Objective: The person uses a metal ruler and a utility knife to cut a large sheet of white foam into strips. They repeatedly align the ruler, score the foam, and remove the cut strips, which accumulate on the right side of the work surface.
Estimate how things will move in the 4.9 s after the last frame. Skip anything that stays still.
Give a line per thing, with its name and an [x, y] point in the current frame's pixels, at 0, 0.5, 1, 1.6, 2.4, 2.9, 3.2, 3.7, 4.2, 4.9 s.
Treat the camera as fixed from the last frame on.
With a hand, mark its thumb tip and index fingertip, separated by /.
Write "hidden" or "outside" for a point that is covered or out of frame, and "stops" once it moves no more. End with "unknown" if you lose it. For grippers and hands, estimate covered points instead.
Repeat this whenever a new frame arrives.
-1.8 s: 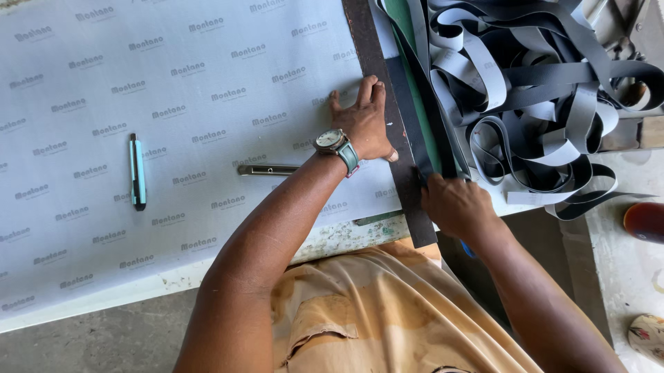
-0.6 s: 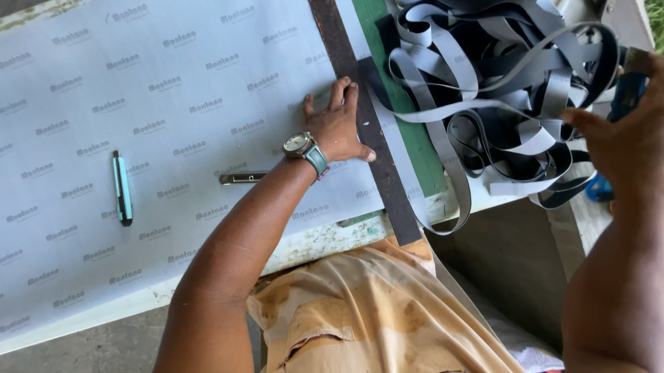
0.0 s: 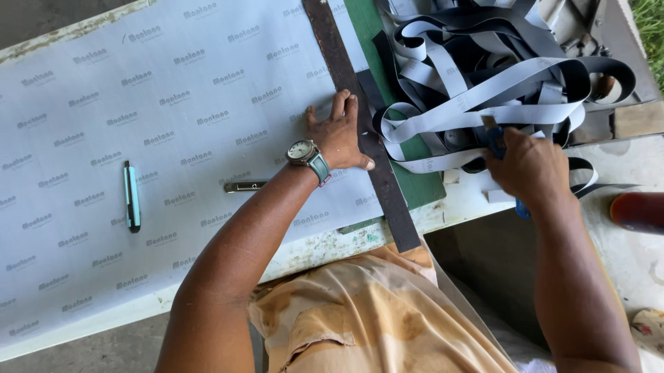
blue utility knife: [504, 164] [428, 187] [451, 140] [403, 158] [402, 176] [421, 192] [537, 114] [388, 152] [450, 61] [438, 224]
long dark metal ruler: [348, 85] [344, 85] [343, 74] [338, 79] [336, 76] [335, 73] [349, 88] [348, 93] [342, 84] [363, 81]
white and black foam strip: [365, 83] [365, 83] [365, 83] [365, 83] [365, 83] [365, 83] [414, 94] [370, 69] [401, 22] [390, 5]
left hand: [371, 167]/[350, 91] [365, 144]/[351, 109] [363, 137]/[351, 97] [359, 142]/[365, 98] [359, 144]/[366, 103] [358, 141]/[362, 85] [363, 143]/[357, 77] [338, 56]/[323, 5] [329, 67]/outside outside
right hand: [484, 153]/[508, 147] [401, 191]/[417, 163] [422, 133]/[443, 123] [387, 124]/[389, 134] [384, 154]/[399, 158] [399, 178]/[415, 170] [501, 86]/[537, 75] [376, 116]/[375, 125] [433, 40]/[456, 24] [410, 234]/[433, 182]

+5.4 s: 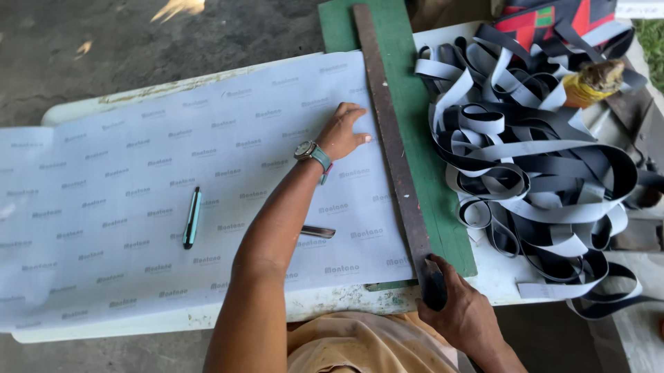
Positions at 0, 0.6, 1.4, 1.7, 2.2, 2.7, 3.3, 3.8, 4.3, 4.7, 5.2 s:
blue utility knife: [436, 290] [393, 286] [475, 236] [473, 231] [445, 122] [375, 60] [376, 70] [382, 67] [423, 212] [422, 218] [421, 220]
long dark metal ruler: [396, 155] [362, 157] [365, 153] [368, 152] [363, 147] [356, 144] [353, 140] [357, 146] [357, 152] stops
large white printed foam sheet: [205, 186] [191, 191] [193, 183] stops
small tan block: hidden [452, 225] hidden hidden [408, 119] [354, 69] [354, 79] [356, 74] [395, 223] [394, 228] [396, 230]
left hand: [367, 137]/[364, 105] [363, 142]/[349, 107] [363, 143]/[351, 104] [364, 156]/[354, 105] [359, 151]/[351, 103] [353, 152]/[341, 94] stops
right hand: [417, 300]/[434, 246] [381, 297]/[397, 248] [457, 229]/[468, 224] [456, 233]/[465, 223] [422, 115]/[424, 115] [357, 68]/[355, 63] [355, 78]/[359, 76] [357, 71]/[361, 68] [397, 221]/[401, 219] [398, 228]/[401, 225] [400, 230]/[404, 227]

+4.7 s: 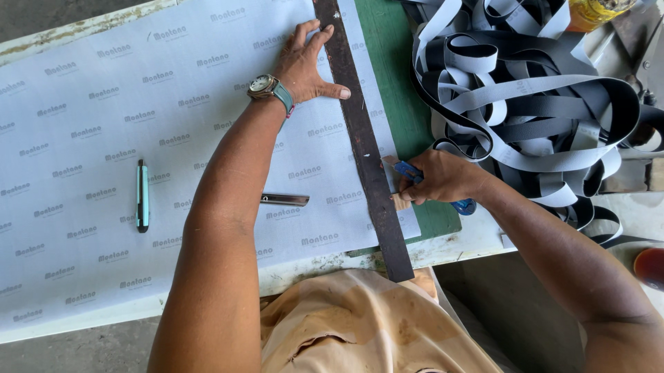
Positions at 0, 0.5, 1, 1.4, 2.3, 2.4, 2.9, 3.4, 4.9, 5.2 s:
blue utility knife: [432, 186] [431, 189] [445, 121] outside outside [469, 17] [444, 76] [386, 6] [408, 74] [436, 154]
long dark metal ruler: [354, 104] [354, 106] [353, 103] [353, 102] [356, 84] [360, 86] [365, 96] [368, 81] [380, 88] [382, 79]
small tan block: [400, 200] [403, 203] [404, 138] [349, 2] outside stops
left hand: [347, 100]/[329, 27] [346, 103]/[327, 29] [347, 99]/[329, 24] [344, 101]/[328, 26] [352, 84]/[339, 24] [357, 63]/[345, 22] [351, 66]/outside [356, 61]/outside [367, 54]/outside [369, 53]/outside
right hand: [404, 199]/[408, 194] [407, 201]/[411, 196] [417, 128]/[414, 127] outside outside outside [430, 33]/[431, 50] outside [379, 38]/[401, 46] [410, 121]/[432, 129]

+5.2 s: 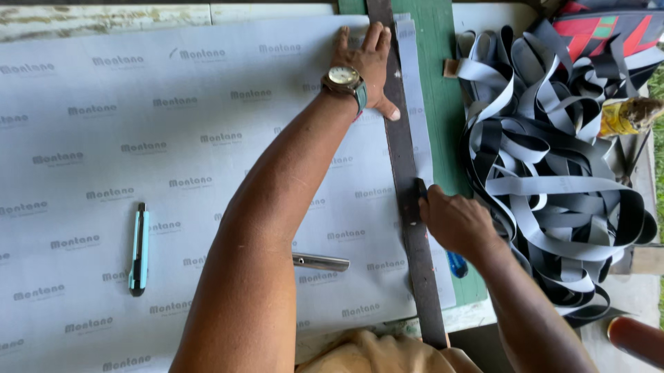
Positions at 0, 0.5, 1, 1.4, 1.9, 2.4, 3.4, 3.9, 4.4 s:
blue utility knife: [444, 233] [422, 74] [420, 63] [424, 87] [432, 175] [432, 215] [454, 365] [485, 316] [432, 180]
long dark metal ruler: [402, 150] [402, 152] [402, 147] [403, 153] [400, 154] [400, 162] [404, 189] [411, 184] [408, 171]
left hand: [394, 124]/[383, 27] [395, 128]/[384, 35] [398, 124]/[384, 32] [396, 129]/[384, 30] [394, 128]/[382, 30] [396, 146]/[405, 137] [407, 265]/[398, 176] [411, 265]/[403, 174] [412, 262]/[403, 175]
right hand: [424, 198]/[439, 206] [407, 34]/[409, 57] [403, 33]/[408, 39] [403, 59]/[411, 66] [409, 141]/[426, 153] [412, 177]/[426, 180] [435, 328]/[448, 331] [474, 287]/[482, 289] [417, 154]/[420, 156]

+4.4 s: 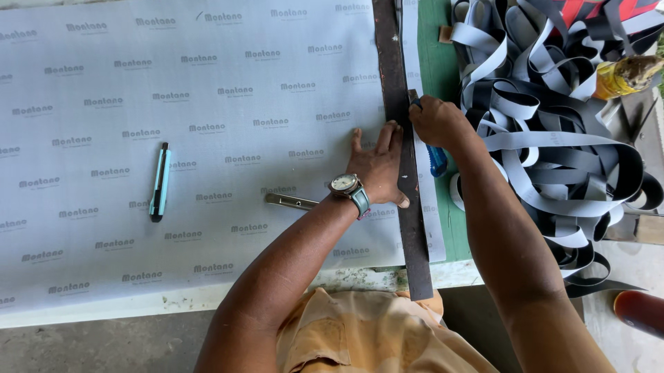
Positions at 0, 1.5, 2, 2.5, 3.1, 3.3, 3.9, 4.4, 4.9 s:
blue utility knife: [430, 140] [444, 265] [448, 293] [474, 298] outside [637, 231] [479, 258] [450, 269] [407, 271]
long dark metal ruler: [399, 122] [398, 127] [398, 125] [394, 123] [393, 107] [394, 108] [390, 107] [423, 132] [394, 120]
large white printed foam sheet: [183, 145] [183, 145] [183, 145] [183, 145] [183, 145] [183, 145] [183, 145] [170, 151] [160, 133]
folded white and black foam strip: [422, 155] [422, 155] [422, 155] [422, 155] [612, 89] [622, 112] [548, 97] stops
left hand: [404, 208]/[395, 127] [403, 205]/[396, 122] [402, 204]/[394, 121] [399, 204]/[390, 121] [397, 200]/[391, 116] [396, 199]/[391, 114] [399, 181]/[389, 104] [380, 117]/[382, 69] [382, 106]/[373, 52]
right hand: [415, 114]/[418, 117] [422, 230]/[437, 235] [428, 260]/[442, 263] [445, 283]/[465, 275] [542, 226]/[544, 216] [502, 235]/[508, 225] [450, 271]/[476, 228] [431, 286]/[456, 232] [397, 287]/[425, 231]

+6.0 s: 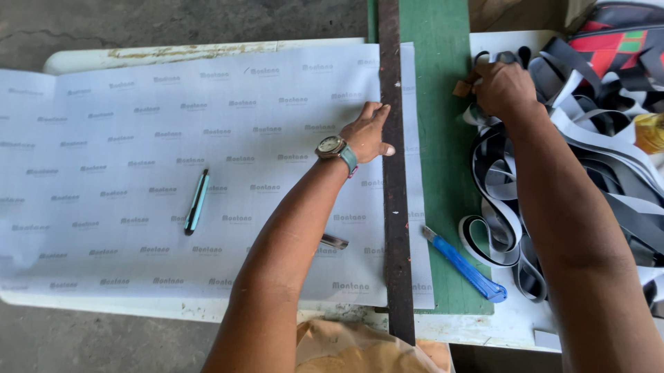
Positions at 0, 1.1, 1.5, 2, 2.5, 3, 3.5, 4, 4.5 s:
small tan block: [462, 89] [410, 38] [404, 44] [403, 45] [403, 45] [403, 37] [428, 253] [427, 258] [427, 259]
left hand: [388, 151]/[383, 104] [391, 177]/[383, 105] [391, 176]/[381, 104] [389, 178]/[379, 108] [388, 177]/[380, 107] [387, 175]/[378, 107] [386, 169]/[382, 104] stops
right hand: [479, 86]/[475, 75] [415, 43]/[409, 42] [407, 44]/[407, 40] [404, 46]/[404, 42] [404, 46]/[406, 42] [407, 34]/[403, 33] [433, 260]/[425, 253] [427, 254]/[424, 245] [426, 255]/[423, 247]

